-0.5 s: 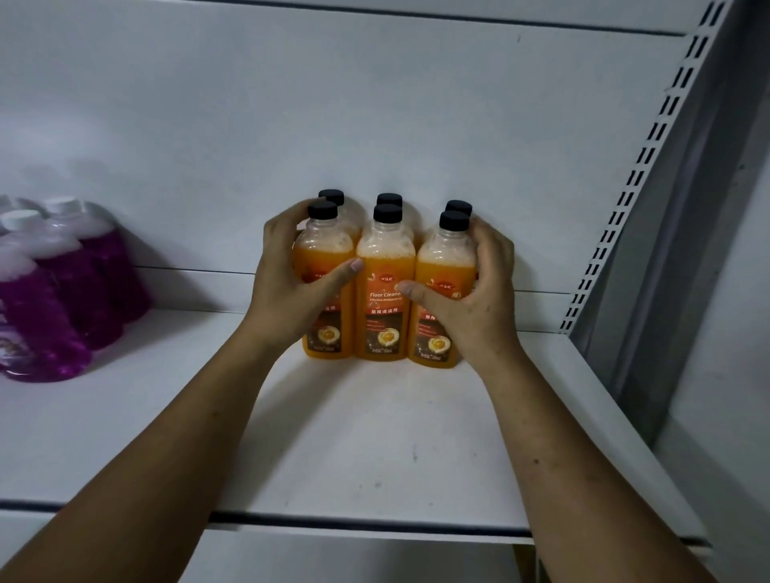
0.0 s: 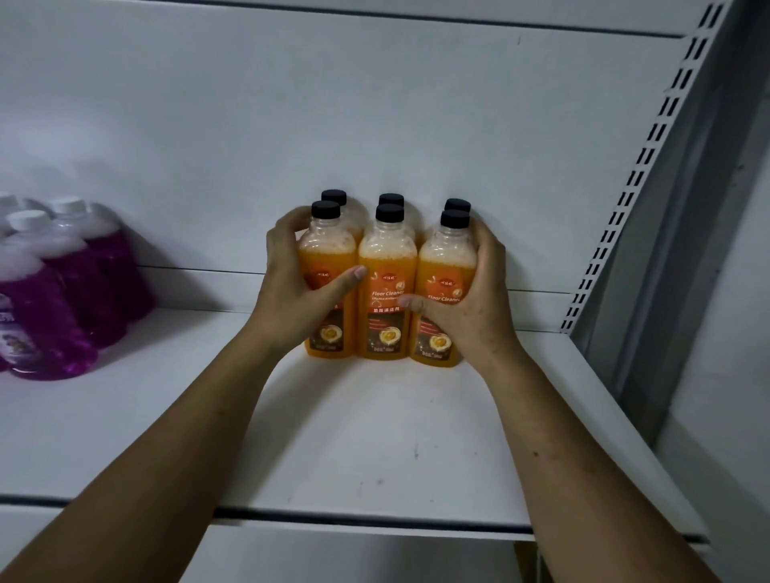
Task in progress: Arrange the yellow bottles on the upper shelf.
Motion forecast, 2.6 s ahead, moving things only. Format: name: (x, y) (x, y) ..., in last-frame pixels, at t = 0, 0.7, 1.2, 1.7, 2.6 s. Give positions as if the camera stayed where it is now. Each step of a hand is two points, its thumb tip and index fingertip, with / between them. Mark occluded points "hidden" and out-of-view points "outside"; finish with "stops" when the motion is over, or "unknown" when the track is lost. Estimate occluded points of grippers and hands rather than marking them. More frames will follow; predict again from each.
left hand: (363, 268)/(314, 208) (349, 353)/(339, 283) (364, 321)/(318, 248) (362, 315)/(317, 251) (372, 292)/(315, 224)
right hand: (399, 294)/(466, 216) (412, 366)/(444, 287) (410, 333)/(456, 266) (414, 330)/(457, 264) (393, 316)/(462, 245)

